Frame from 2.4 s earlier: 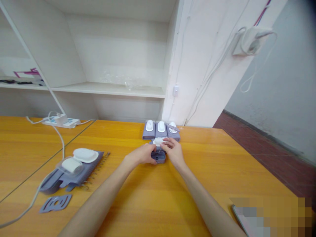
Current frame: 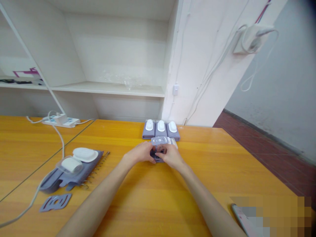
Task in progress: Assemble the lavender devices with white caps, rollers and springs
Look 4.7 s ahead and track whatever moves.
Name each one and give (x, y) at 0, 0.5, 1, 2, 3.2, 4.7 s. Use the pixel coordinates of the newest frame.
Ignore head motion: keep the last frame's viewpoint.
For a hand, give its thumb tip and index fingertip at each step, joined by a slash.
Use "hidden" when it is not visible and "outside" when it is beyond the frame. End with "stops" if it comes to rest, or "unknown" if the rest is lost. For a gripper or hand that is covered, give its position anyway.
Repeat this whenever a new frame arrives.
lavender end cap: (157, 155) (156, 155) (152, 148) (129, 135) (144, 137) (148, 139)
slotted lavender plate: (160, 140) (154, 141) (171, 128) (151, 128) hidden hidden
left hand: (154, 163)/(155, 154) (155, 163)/(157, 151) (151, 149)/(151, 142) (129, 129)/(132, 127) (148, 137)/(147, 130) (153, 139)/(151, 132)
right hand: (157, 154)/(157, 152) (156, 155)/(155, 152) (159, 146)/(160, 142) (164, 152)/(170, 139) (166, 149)/(170, 136) (165, 150)/(165, 138)

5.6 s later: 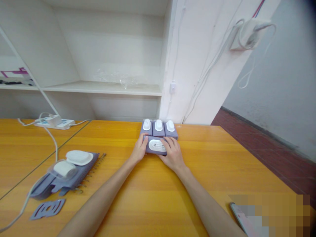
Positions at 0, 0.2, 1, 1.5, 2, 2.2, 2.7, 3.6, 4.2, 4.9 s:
lavender device with white cap: (157, 145) (156, 145) (139, 125) (132, 129) (134, 128) (135, 128) (136, 128) stops
left hand: (148, 137)/(149, 135) (152, 142)/(150, 135) (139, 134)/(135, 126) (135, 128)/(128, 130) (137, 129)/(131, 129) (137, 128)/(130, 127) (140, 129)/(133, 128) (142, 137)/(136, 127) (143, 136)/(134, 127) (98, 153)/(83, 144)
right hand: (160, 152)/(161, 140) (159, 154)/(162, 137) (166, 147)/(172, 134) (167, 145)/(170, 134) (171, 141)/(177, 133) (169, 142)/(175, 134) (171, 142)/(177, 134) (173, 142)/(174, 138) (171, 145)/(168, 141) (171, 146)/(168, 142)

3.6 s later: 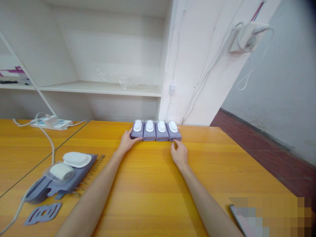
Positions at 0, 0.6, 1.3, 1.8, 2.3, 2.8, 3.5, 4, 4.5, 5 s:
lavender housing with keyhole slots: (73, 175) (73, 175) (73, 175) (73, 175) (73, 175) (73, 175) (73, 175) (76, 172) (79, 170) (87, 155)
white oval cap: (77, 159) (77, 159) (77, 159) (85, 157) (150, 161) (169, 153) (162, 151) (165, 148) (180, 147) (183, 148)
left hand: (141, 138)/(135, 128) (142, 137)/(133, 128) (96, 155)/(81, 146) (97, 158)/(87, 151) (158, 168)/(151, 156) (176, 164)/(169, 144) (128, 164)/(127, 151) (99, 157)/(93, 156) (91, 163)/(78, 164) (99, 155)/(89, 142)
right hand: (173, 144)/(173, 140) (171, 146)/(168, 142) (170, 147)/(167, 143) (170, 147)/(167, 144) (171, 147)/(168, 144) (173, 144)/(171, 141) (157, 156)/(155, 147) (158, 156)/(156, 150) (171, 150)/(169, 140) (173, 149)/(171, 142)

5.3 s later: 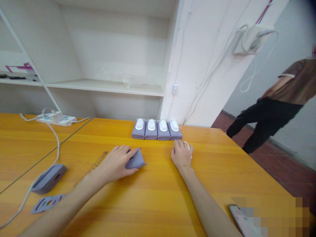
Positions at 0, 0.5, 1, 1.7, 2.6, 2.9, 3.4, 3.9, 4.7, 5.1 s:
lavender housing with keyhole slots: (129, 160) (153, 154) (152, 154) (152, 154) (150, 152) stops
left hand: (136, 168)/(139, 150) (158, 162)/(160, 152) (105, 159)/(106, 152) (155, 159)/(151, 144) (156, 161)/(153, 144) stops
right hand: (175, 148)/(175, 142) (175, 147)/(175, 143) (175, 147)/(175, 144) (174, 146)/(173, 143) (180, 137)/(175, 138) (175, 143)/(177, 143) (178, 144)/(178, 143) (173, 144)/(175, 145) (174, 139)/(178, 141) (175, 139)/(181, 139)

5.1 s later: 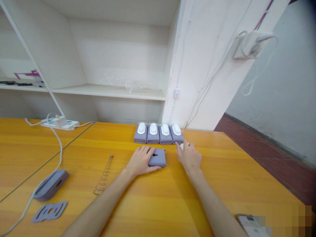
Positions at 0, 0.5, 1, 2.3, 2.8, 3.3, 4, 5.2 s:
lavender housing with keyhole slots: (153, 157) (152, 155) (153, 154) (153, 154) (153, 154) (152, 154) (152, 154) (152, 150)
white roller: (182, 147) (171, 150) (168, 154) (167, 155) (167, 155) (167, 155) (167, 155) (166, 148)
left hand: (160, 168)/(157, 150) (159, 165)/(157, 148) (159, 165)/(157, 145) (158, 164)/(156, 145) (158, 164)/(156, 145) (158, 164)/(156, 145) (158, 164)/(157, 145) (158, 159)/(154, 141)
right hand: (178, 144)/(184, 144) (170, 147)/(170, 143) (169, 147)/(167, 145) (167, 151)/(166, 144) (167, 151)/(166, 148) (167, 151)/(166, 147) (167, 151)/(166, 148) (183, 151)/(186, 141)

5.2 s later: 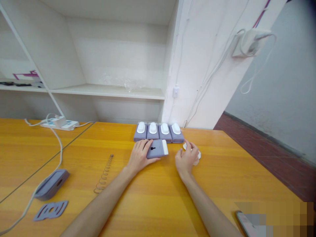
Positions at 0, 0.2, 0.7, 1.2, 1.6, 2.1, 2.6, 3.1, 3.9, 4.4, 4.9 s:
lavender housing with keyhole slots: (152, 149) (151, 148) (147, 144) (147, 144) (151, 149) (153, 153) stops
white oval cap: (193, 151) (192, 151) (192, 151) (192, 151) (192, 151) (192, 151) (192, 151) (192, 151) (192, 151) (188, 149) (167, 145)
white roller: (165, 147) (164, 146) (159, 139) (158, 139) (164, 146) (167, 153) (168, 155) (168, 155) (168, 155) (167, 153) hidden
clear plastic cover: (178, 154) (178, 154) (172, 154) (161, 155) (165, 157) (169, 154) (168, 156) (168, 156) (169, 155) (169, 154) hidden
left hand: (158, 158)/(154, 140) (157, 157)/(152, 140) (154, 151)/(146, 136) (154, 150)/(146, 136) (158, 157)/(152, 140) (159, 163)/(156, 144) (159, 166)/(157, 145) (160, 167)/(158, 146) (162, 166)/(160, 146) (161, 164)/(157, 146) (161, 160)/(151, 141)
right hand: (183, 149)/(185, 140) (177, 151)/(176, 141) (172, 154)/(173, 143) (161, 160)/(159, 148) (169, 149)/(171, 140) (172, 146)/(169, 144) (170, 148)/(168, 145) (168, 148)/(165, 145) (169, 147)/(166, 145) (184, 151)/(185, 145) (170, 148)/(168, 141)

